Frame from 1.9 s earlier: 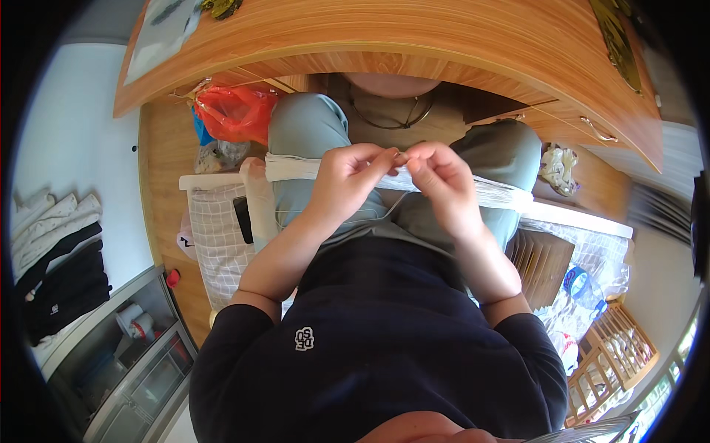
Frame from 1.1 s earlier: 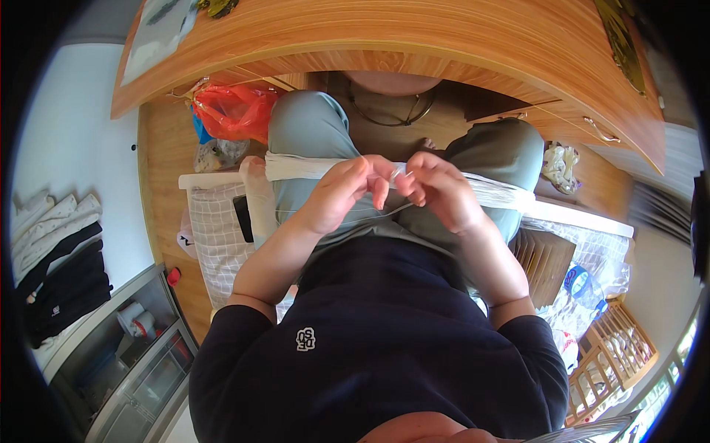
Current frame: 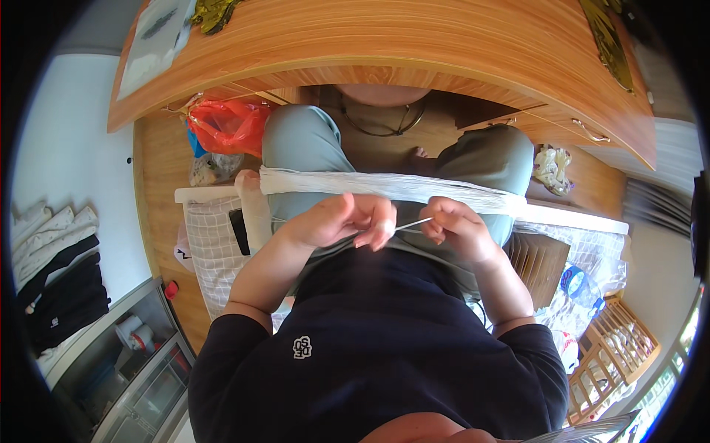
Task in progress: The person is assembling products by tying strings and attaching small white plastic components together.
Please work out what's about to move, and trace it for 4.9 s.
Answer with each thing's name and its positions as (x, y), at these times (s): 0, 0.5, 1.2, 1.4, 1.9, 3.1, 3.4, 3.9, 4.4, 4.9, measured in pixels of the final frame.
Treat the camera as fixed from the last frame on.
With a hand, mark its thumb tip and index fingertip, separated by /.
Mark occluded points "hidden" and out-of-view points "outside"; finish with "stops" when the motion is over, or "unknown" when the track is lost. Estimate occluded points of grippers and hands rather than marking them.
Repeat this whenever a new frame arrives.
white string wound into a small coil: (399, 227) (409, 215) (398, 206) (399, 232) (393, 191) (393, 193) (395, 200) (397, 200) (400, 224) (413, 224)
left hand: (332, 184)/(389, 225) (382, 248)/(408, 211) (381, 252)/(389, 226) (383, 251)/(383, 235) (398, 221)/(397, 193) (390, 214)/(388, 201) (395, 212)/(402, 199) (402, 211)/(400, 203) (401, 236)/(400, 230) (405, 231)/(406, 226)
right hand: (434, 213)/(435, 229) (439, 244)/(442, 257) (413, 241)/(413, 254) (424, 224)/(423, 240) (403, 207)/(396, 224) (406, 212)/(399, 222) (393, 223)/(391, 218) (416, 197)/(412, 190) (413, 224)/(409, 217) (427, 220)/(424, 216)

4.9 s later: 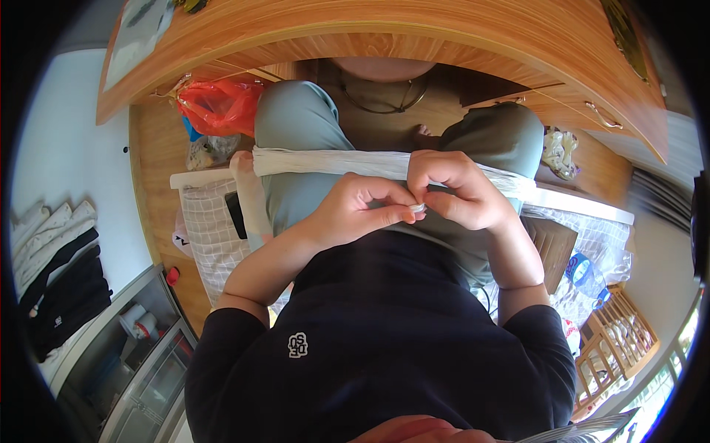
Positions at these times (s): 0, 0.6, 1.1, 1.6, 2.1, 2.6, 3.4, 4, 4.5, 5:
white string wound into a small coil: (417, 207) (412, 182) (674, 115) (661, 101) (659, 98) hidden hidden hidden hidden hidden
white string wound into a small coil: hidden hidden hidden hidden hidden hidden hidden (344, 159) (342, 159) (373, 159)
left hand: (409, 215)/(410, 209) (401, 187)/(380, 171) (367, 177)/(356, 156) (369, 170)/(357, 160) (367, 167)/(363, 167) (289, 121)/(289, 116) (338, 152)/(339, 129) (343, 162)/(349, 140) stops
right hand: (433, 203)/(430, 199) (425, 186)/(420, 172) (678, 124)/(679, 119) (665, 103)/(666, 106) (670, 106)/(669, 108) (567, 145)/(572, 146) (399, 153)/(397, 150) (362, 164)/(359, 155) (360, 161)/(358, 155) (419, 167)/(420, 159)

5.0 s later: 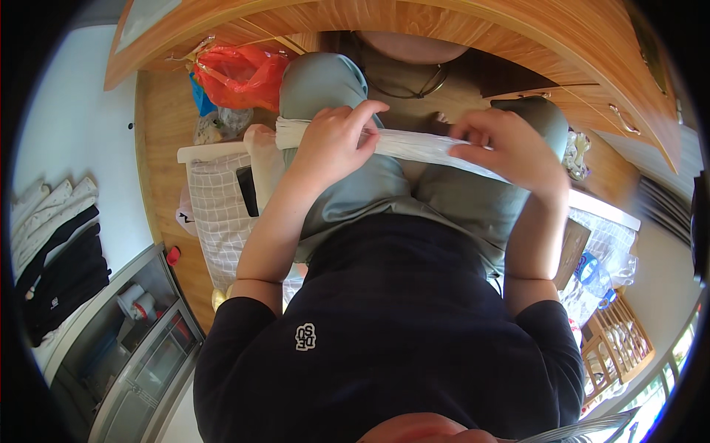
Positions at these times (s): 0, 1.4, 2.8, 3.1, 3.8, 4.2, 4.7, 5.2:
white string wound into a small coil: (414, 134) (438, 47) (386, 82) (439, 200) (457, 176) (434, 128) (444, 140) (433, 134)
left hand: (373, 135)/(383, 112) (258, 46)/(263, 54) (146, 106)/(157, 123) (248, 168)/(246, 180) (460, 218)/(458, 198) (441, 145)/(449, 147) (434, 142)/(431, 156) (429, 135)/(441, 135)

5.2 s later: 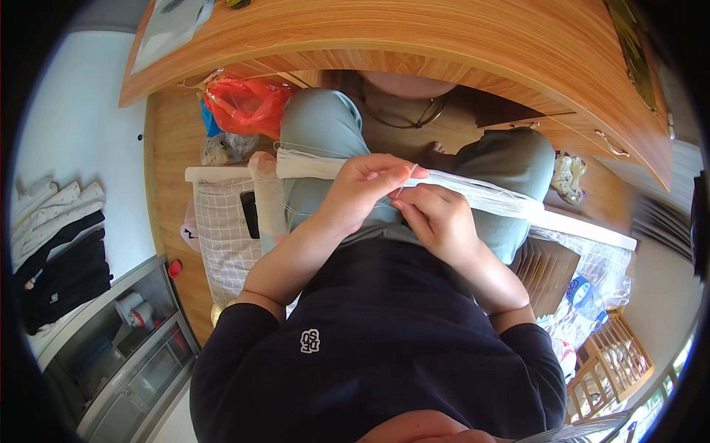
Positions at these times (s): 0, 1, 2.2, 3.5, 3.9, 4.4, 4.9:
white string wound into a small coil: (412, 173) (413, 178) (383, 193) (403, 212) (378, 232) (390, 212) (401, 194)
left hand: (406, 174)/(418, 174) (396, 177)/(403, 180) (358, 175)/(380, 201) (369, 240)/(393, 235) (315, 220)/(401, 228) (386, 223)/(384, 204) (400, 208)/(409, 192)
right hand: (404, 205)/(405, 200) (424, 191)/(416, 208) (410, 198)/(403, 222) (402, 224)/(402, 239) (409, 211)/(414, 227) (415, 203)/(409, 223) (402, 203)/(399, 197)

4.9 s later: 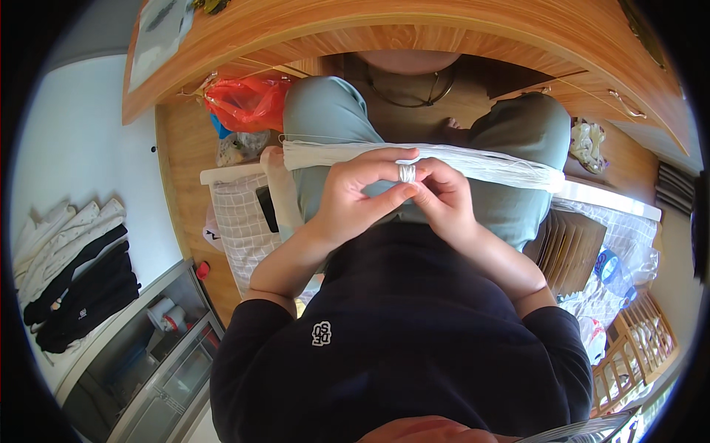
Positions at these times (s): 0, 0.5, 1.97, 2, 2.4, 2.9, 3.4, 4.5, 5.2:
white string wound into a small coil: (407, 173) (416, 190) (449, 167) (459, 162) hidden hidden hidden hidden hidden
left hand: (408, 187)/(415, 170) (414, 204)/(418, 192) (423, 177)/(407, 143) (421, 178)/(407, 141) (391, 167)/(390, 157) (398, 165)/(397, 160) (311, 97)/(308, 89) (231, 131)/(229, 127) unknown
right hand: (409, 182)/(406, 176) (430, 192)/(421, 182) (459, 168)/(459, 141) (465, 165)/(466, 138) unknown

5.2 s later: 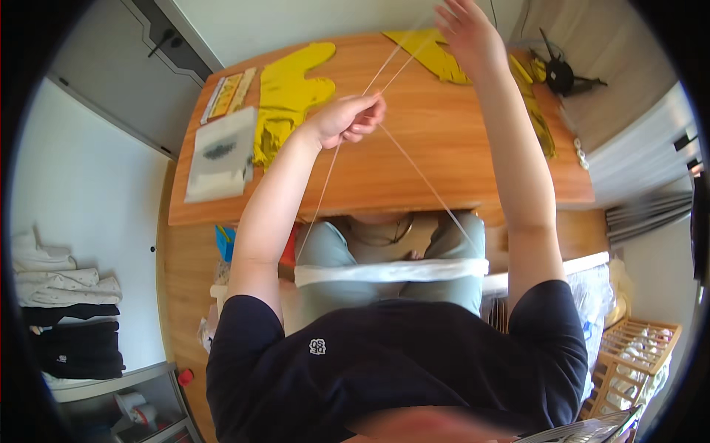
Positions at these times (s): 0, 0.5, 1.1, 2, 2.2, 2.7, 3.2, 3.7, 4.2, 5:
loose white string: (383, 89) (382, 60) (319, 99) (401, 308) (393, 303) (380, 293) (369, 277) (377, 268) (373, 288) (379, 284)
left hand: (377, 92)/(375, 113) (302, 65)/(301, 80) (172, 204)/(173, 222) (252, 314)/(252, 321) (268, 307)/(258, 299) (387, 302)/(387, 300) (352, 268)/(355, 283) (374, 262)/(381, 264) (360, 277)/(362, 290) (359, 281)/(382, 287)
right hand: (463, 3)/(447, 2) (517, 65)/(513, 62) (564, 49)/(556, 37) (647, 238)/(643, 208) (610, 261)/(602, 230) (380, 322)/(382, 285) (379, 273)/(379, 285) (385, 274)/(382, 273) (381, 297)/(379, 298) (395, 276)/(390, 283)

